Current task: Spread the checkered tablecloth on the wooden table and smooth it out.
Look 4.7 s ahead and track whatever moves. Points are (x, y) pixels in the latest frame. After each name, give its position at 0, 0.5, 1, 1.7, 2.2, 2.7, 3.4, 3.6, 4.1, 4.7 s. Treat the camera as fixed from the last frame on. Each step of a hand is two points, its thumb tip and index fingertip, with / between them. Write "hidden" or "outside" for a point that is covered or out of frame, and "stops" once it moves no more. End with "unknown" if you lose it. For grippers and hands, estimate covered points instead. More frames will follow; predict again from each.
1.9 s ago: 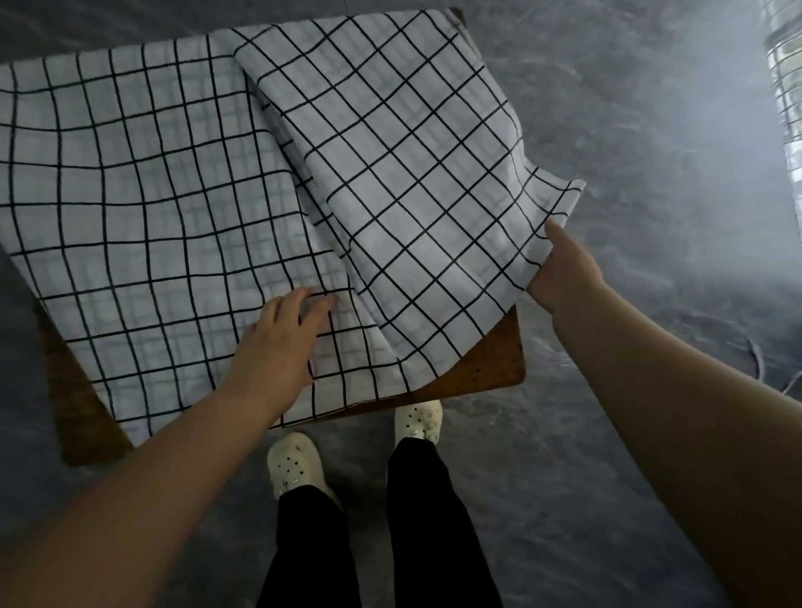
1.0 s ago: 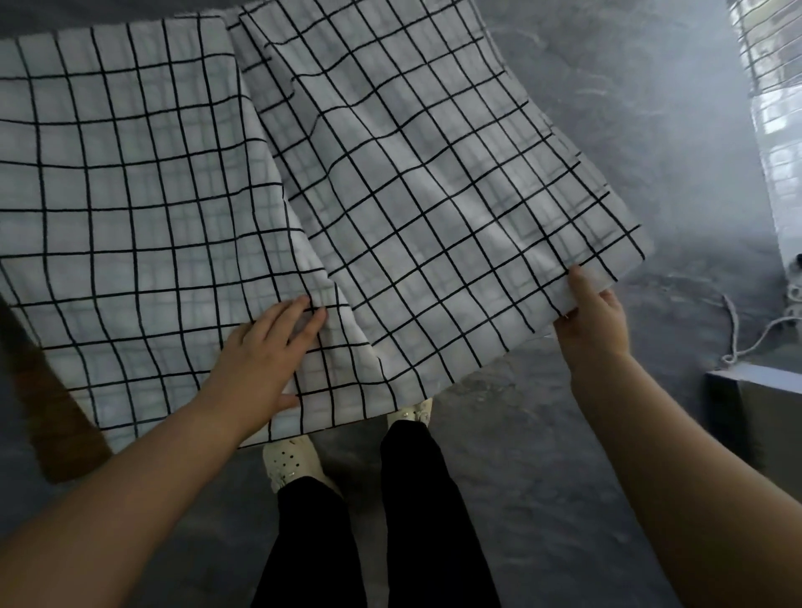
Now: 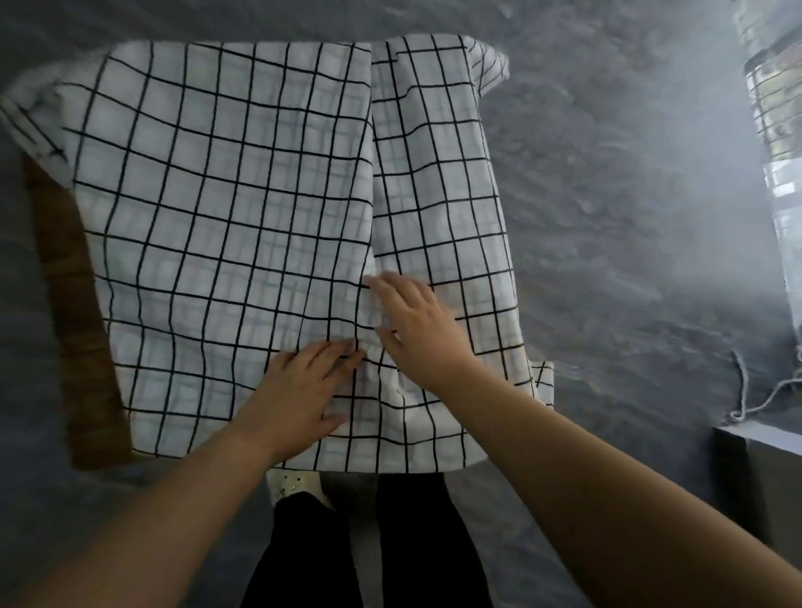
white checkered tablecloth: (301, 244) (283, 264) (235, 271) (201, 257) (249, 246) (278, 232) (271, 230) (242, 249) (178, 301) (150, 299)
left hand: (345, 424)/(357, 352) (147, 376)/(117, 326) (125, 367)/(101, 316) (126, 340)/(152, 291) (183, 324)/(200, 292) (199, 284)/(156, 256) (166, 277)/(172, 278) (66, 305)/(75, 301) outside outside
right hand: (378, 323)/(371, 270) (358, 332)/(357, 273) (175, 364)/(193, 300) (164, 358)/(178, 340) (247, 310)/(256, 305) (268, 296)/(272, 288) (263, 300)/(267, 292) (233, 317)/(235, 310) (156, 431)/(165, 365) (159, 464)/(151, 403)

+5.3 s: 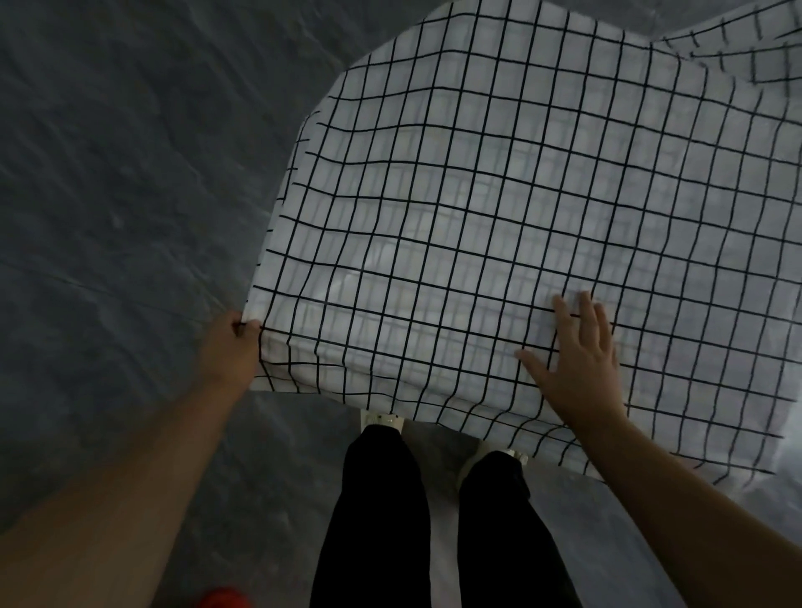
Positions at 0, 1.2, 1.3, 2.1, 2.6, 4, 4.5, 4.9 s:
white checkered tablecloth: (526, 238) (569, 264) (572, 265) (555, 243) (554, 251) (562, 252) (568, 256) (575, 234)
left hand: (253, 317)/(254, 325) (585, 180)/(575, 134) (618, 161)/(608, 113) (617, 167)/(608, 112) (619, 165)/(610, 111) (531, 25)/outside (581, 291)/(592, 249) (560, 358)/(550, 307)
right hand: (518, 349)/(563, 294) (671, 196)/(709, 144) (697, 180)/(741, 128) outside outside (662, 139)/(693, 103) (709, 187)/(739, 158) (700, 400)/(735, 371)

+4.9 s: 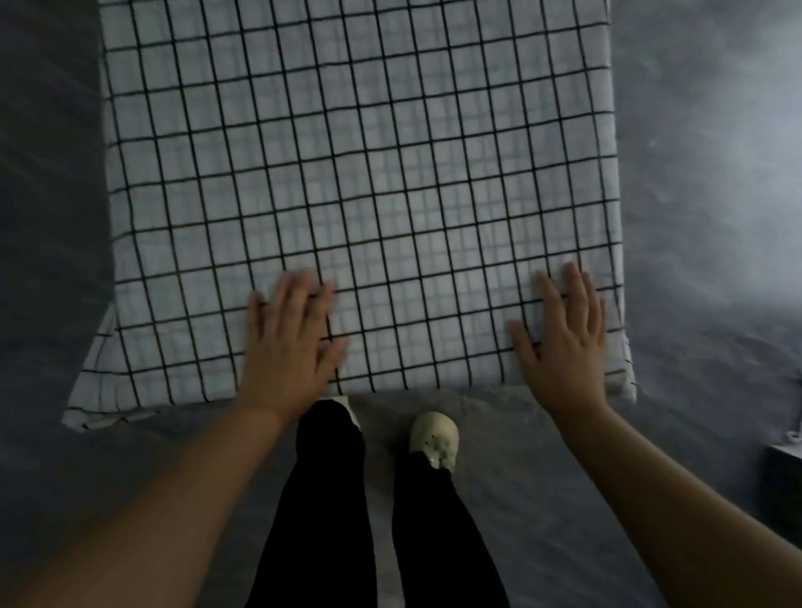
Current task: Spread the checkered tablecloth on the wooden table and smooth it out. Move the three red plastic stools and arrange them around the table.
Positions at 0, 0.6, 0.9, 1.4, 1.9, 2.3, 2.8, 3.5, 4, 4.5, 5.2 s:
white checkered tablecloth: (363, 188) (367, 188) (388, 180) (393, 177) (515, 235) stops
left hand: (345, 334)/(324, 282) (307, 374)/(238, 314) (227, 408)/(155, 340) (171, 385)/(108, 325) (175, 408)/(79, 309) unknown
right hand: (513, 318)/(543, 272) (529, 356)/(576, 301) (408, 392)/(437, 314) (418, 380)/(385, 311) (352, 382)/(372, 299) unknown

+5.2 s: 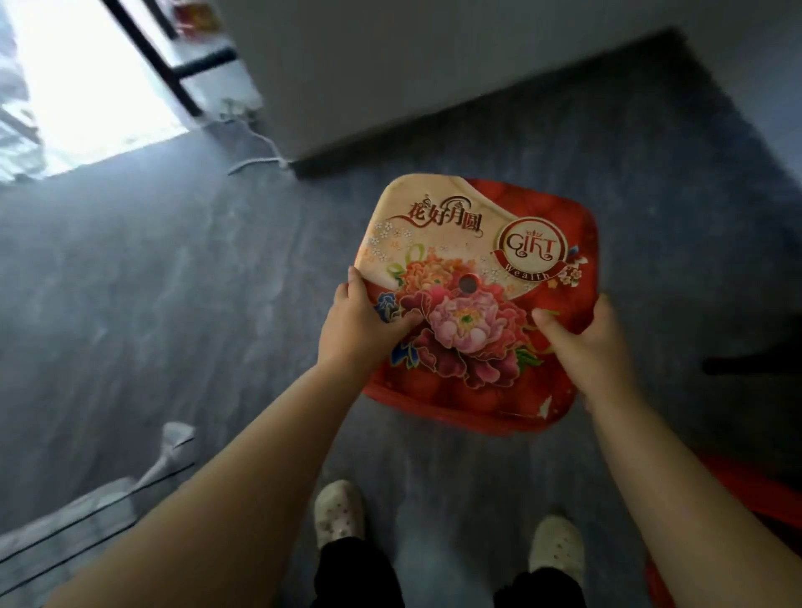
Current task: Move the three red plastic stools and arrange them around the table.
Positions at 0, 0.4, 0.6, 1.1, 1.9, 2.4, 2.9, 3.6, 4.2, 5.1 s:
red stool with floral seat: (474, 298) (65, 293) outside outside (45, 411) stops
plain red plastic stool: (746, 501) (746, 501) (746, 501) (746, 501) (746, 501) (746, 501) (746, 501) outside (457, 541) (363, 515)
left hand: (425, 312)/(360, 262) outside outside outside (283, 351)/(254, 293) outside outside outside outside/(349, 586) outside
right hand: (530, 307)/(565, 291) (76, 304)/(127, 264) outside/(6, 307) outside (398, 319)/(434, 285) outside outside outside outside/(580, 585) outside/(595, 602)

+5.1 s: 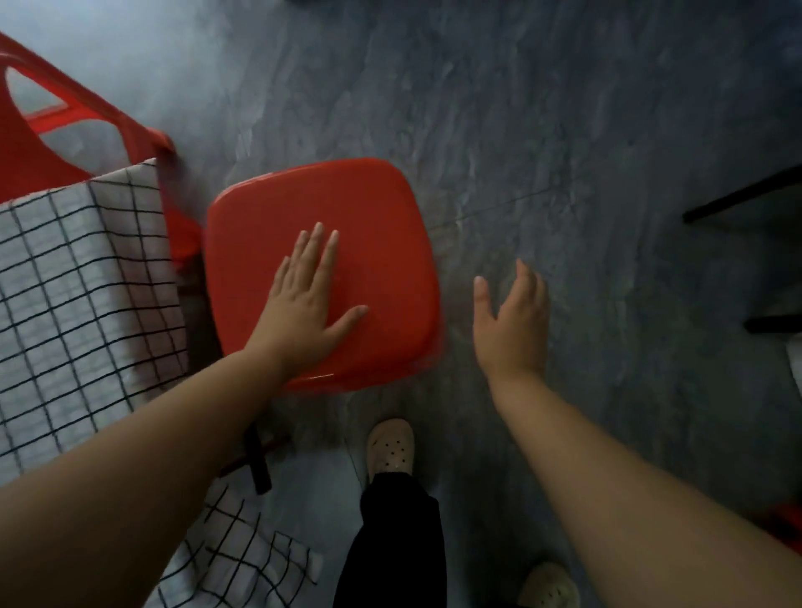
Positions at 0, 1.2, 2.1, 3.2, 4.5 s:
plain red plastic stool: (323, 270) hidden (360, 306) stops
left hand: (365, 305)/(330, 228) outside unknown
right hand: (478, 276)/(523, 256) outside unknown

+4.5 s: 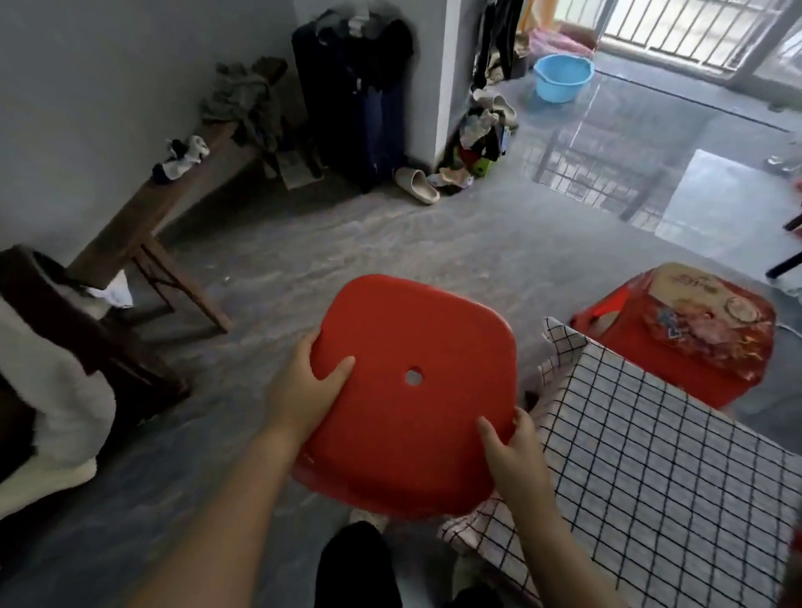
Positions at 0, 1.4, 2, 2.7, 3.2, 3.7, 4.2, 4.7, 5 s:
plain red plastic stool: (411, 389) (454, 312) hidden hidden hidden hidden hidden hidden hidden
left hand: (356, 357)/(321, 328) (534, 322)/(533, 280) unknown
right hand: (475, 412)/(493, 401) (569, 348)/(617, 342) unknown

